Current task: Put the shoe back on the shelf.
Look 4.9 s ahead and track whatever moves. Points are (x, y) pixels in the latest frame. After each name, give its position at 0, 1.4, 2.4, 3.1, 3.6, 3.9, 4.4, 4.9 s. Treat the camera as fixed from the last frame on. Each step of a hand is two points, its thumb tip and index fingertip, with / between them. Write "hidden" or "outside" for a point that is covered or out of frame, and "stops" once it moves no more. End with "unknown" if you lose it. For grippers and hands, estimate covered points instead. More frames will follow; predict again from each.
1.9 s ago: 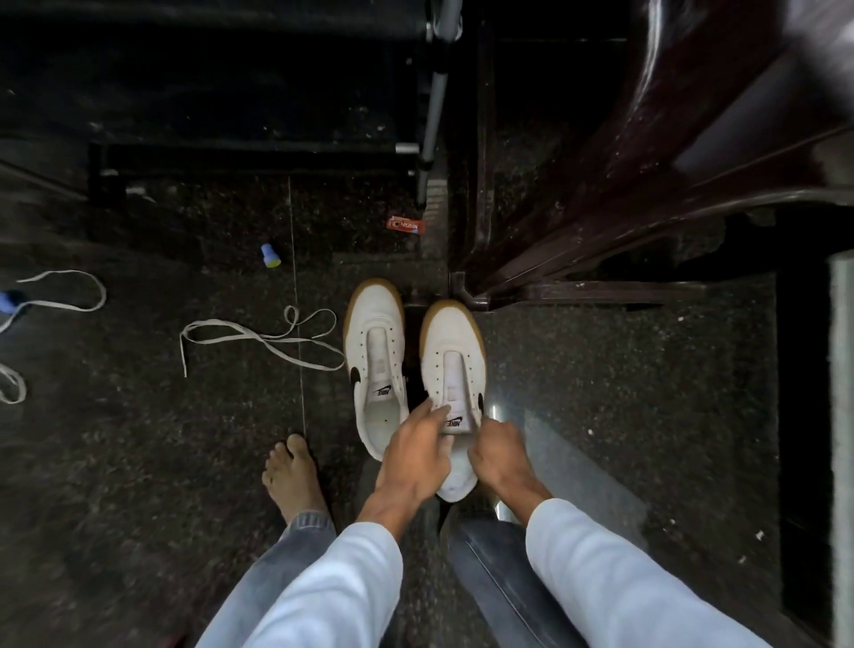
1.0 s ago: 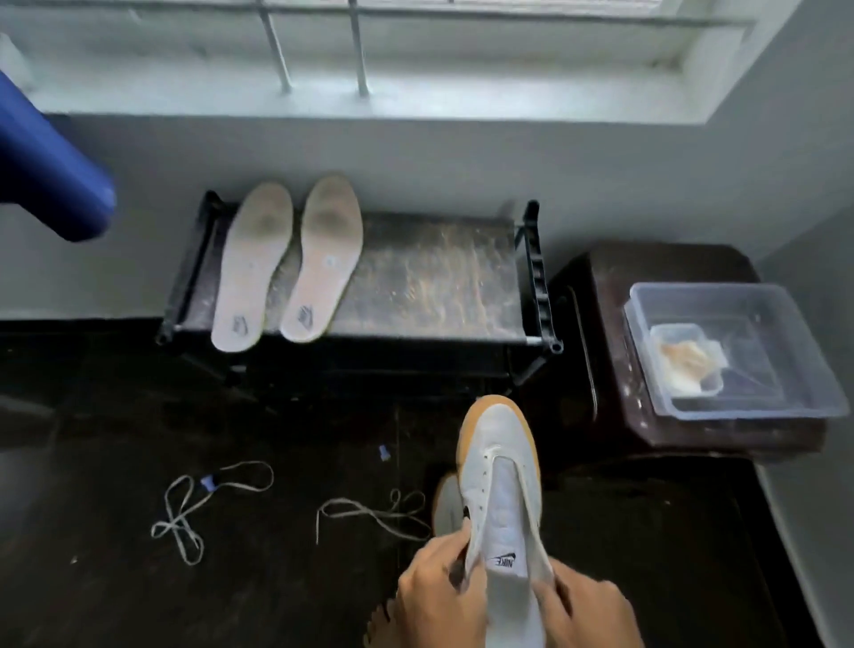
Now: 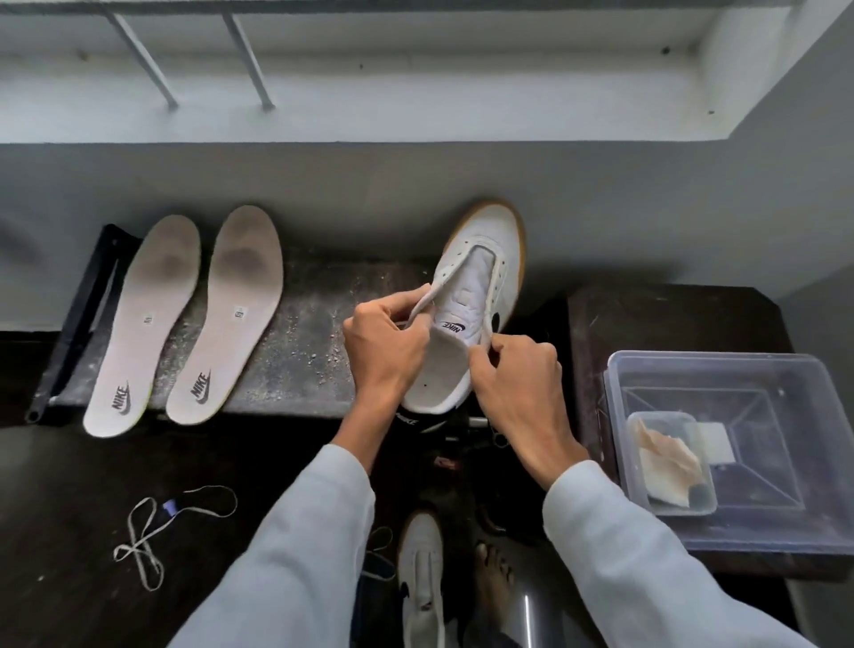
white Nike sneaker: (422, 588) (412, 589) outside (235, 424) (289, 300) (304, 309) (307, 312) (278, 322)
left hand: (431, 303)/(429, 285) (416, 638)/(401, 613) outside (189, 468)/(199, 429) (252, 323)/(262, 325) (272, 330)/(286, 320) (292, 330)/(290, 316) (261, 439)/(249, 390)
right hand: (479, 341)/(494, 380) outside/(423, 633) outside (283, 413)/(294, 439) (326, 272)/(347, 303) (338, 281)/(356, 309) (340, 285)/(360, 309) (305, 321)/(332, 287)

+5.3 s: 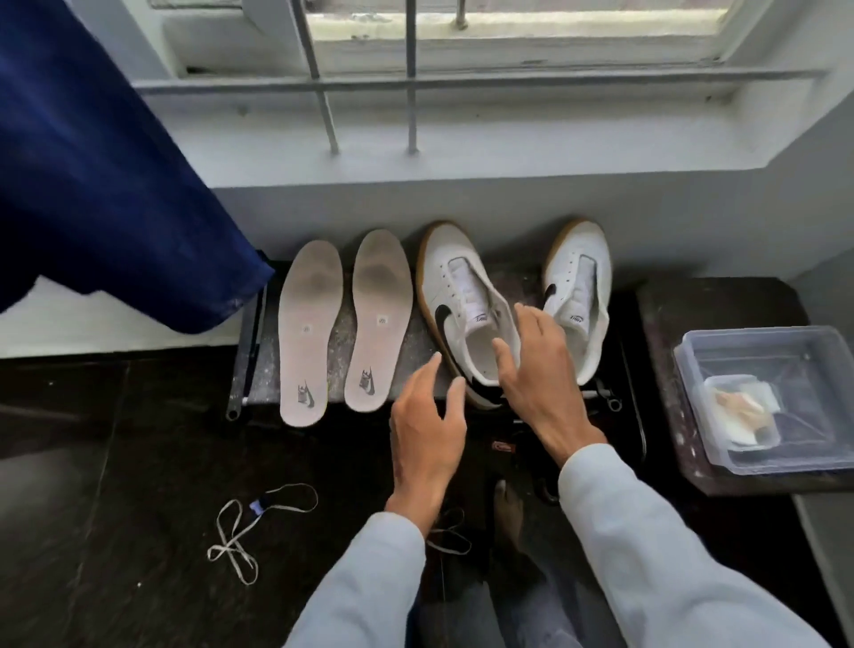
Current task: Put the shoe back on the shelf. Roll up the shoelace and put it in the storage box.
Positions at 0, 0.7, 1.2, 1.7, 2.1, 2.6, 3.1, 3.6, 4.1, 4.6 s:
white Nike sneaker: (576, 305) (576, 305) (576, 305) (578, 305) (553, 308) (549, 318) stops
white shoelace: (448, 534) (448, 534) (448, 534) (448, 534) (448, 534) (448, 534) (448, 534) (448, 534) (387, 544) (384, 591)
left hand: (460, 378)/(438, 350) (454, 321)/(453, 303) (484, 314)/(459, 289) (548, 347)/(553, 331) (525, 346)/(534, 339) (546, 386)/(529, 366) outside/(410, 600) (363, 599)/(362, 594) (368, 545)/(363, 549) (418, 610)/(421, 596)
right hand: (500, 339)/(514, 307) (505, 309)/(516, 322) (546, 287)/(550, 282) (596, 322)/(596, 312) (586, 313)/(581, 294) (578, 347)/(593, 319) (488, 557)/(507, 507) (419, 582)/(414, 545) (430, 573)/(410, 537) (429, 599)/(405, 560)

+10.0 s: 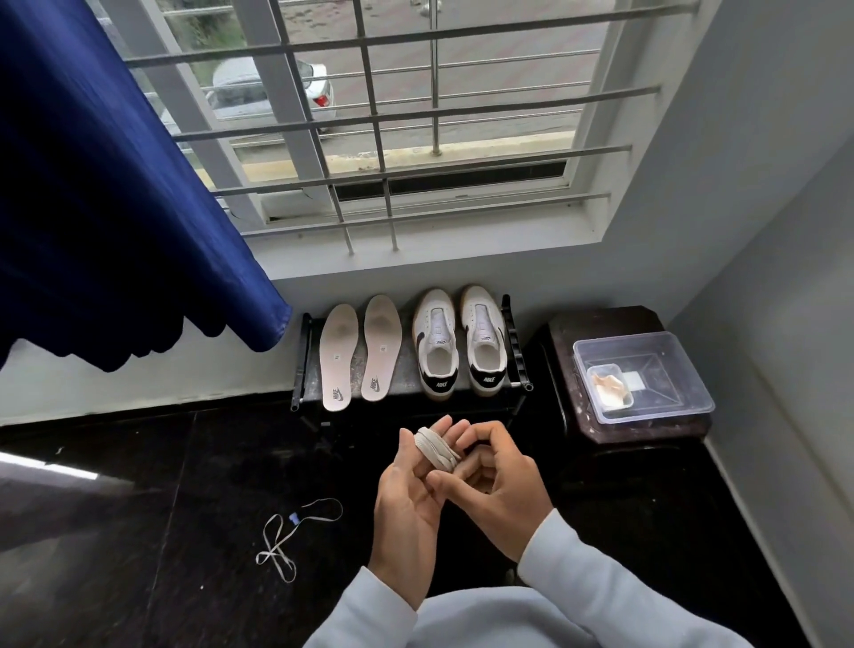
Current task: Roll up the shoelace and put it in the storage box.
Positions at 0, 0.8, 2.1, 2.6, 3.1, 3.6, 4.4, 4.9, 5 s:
white shoelace: (435, 449) (418, 454) (670, 361) (662, 375) (642, 384) stops
left hand: (412, 431)/(455, 425) (416, 453)/(443, 447) (669, 339)/(680, 348) (658, 369)/(660, 367) (652, 383)/(650, 383) (646, 393)/(632, 374) (404, 602)/(383, 581) (285, 572)/(273, 566) (278, 556)/(272, 554)
right hand: (428, 479)/(456, 450) (424, 462)/(423, 468) (674, 356)/(671, 366) (667, 364)/(667, 374) (648, 380)/(652, 386) (653, 386)/(653, 375) (444, 551)/(442, 498) (324, 539)/(320, 496) (313, 533)/(308, 495)

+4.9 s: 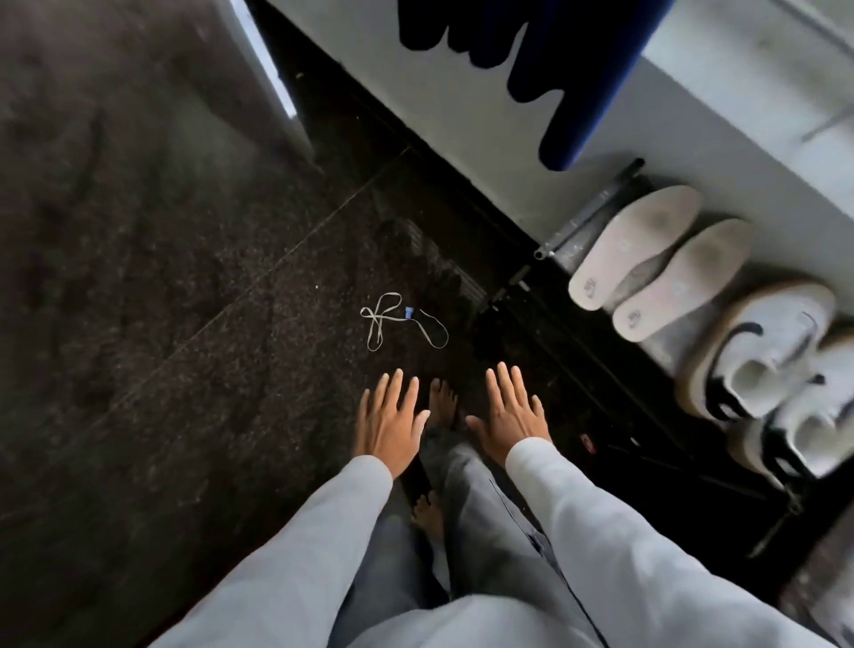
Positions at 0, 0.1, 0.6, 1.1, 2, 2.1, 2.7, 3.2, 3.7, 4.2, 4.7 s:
white shoelace: (391, 318) (391, 318) (391, 318) (387, 317) (352, 319) (354, 339) outside outside outside outside outside
left hand: (425, 406)/(412, 379) (421, 376)/(410, 360) (413, 332)/(409, 321) (383, 340)/(380, 328) (302, 370)/(305, 365) (305, 376)/(313, 373) (477, 544)/(513, 557) outside outside outside outside
right hand: (469, 409)/(493, 367) (454, 383)/(474, 345) (427, 329)/(436, 314) (432, 333)/(434, 329) (343, 364)/(339, 362) (359, 377)/(350, 384) outside outside outside outside outside

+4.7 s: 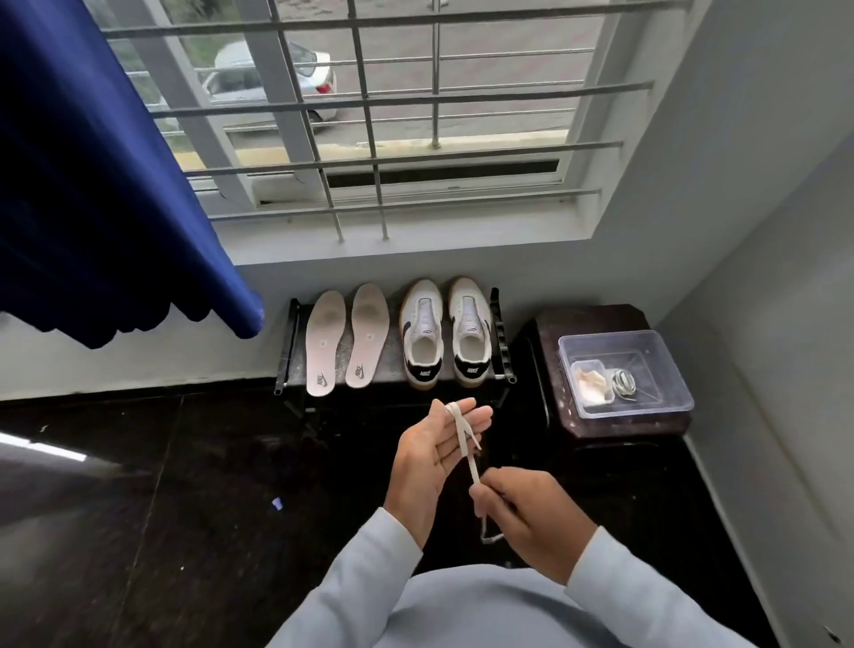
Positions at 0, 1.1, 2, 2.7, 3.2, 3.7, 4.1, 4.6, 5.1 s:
white shoelace: (464, 436) (487, 458) (464, 449) (446, 459) (471, 487) (446, 476) (446, 484) (419, 461) (420, 460)
left hand: (437, 401)/(479, 404) (448, 415)/(510, 444) (426, 415)/(484, 427) (422, 431)/(469, 436) (441, 448)/(500, 477) (430, 438)/(477, 454) (435, 444)/(480, 482) (406, 428)/(426, 456) (411, 435)/(418, 470)
right hand: (471, 482)/(480, 512) (469, 419)/(488, 447) (466, 488)/(475, 518) (456, 504)/(466, 536) (460, 424)/(476, 447) (455, 453)/(472, 485) (445, 444)/(449, 470) (437, 457)/(419, 447) (435, 459)/(427, 462)

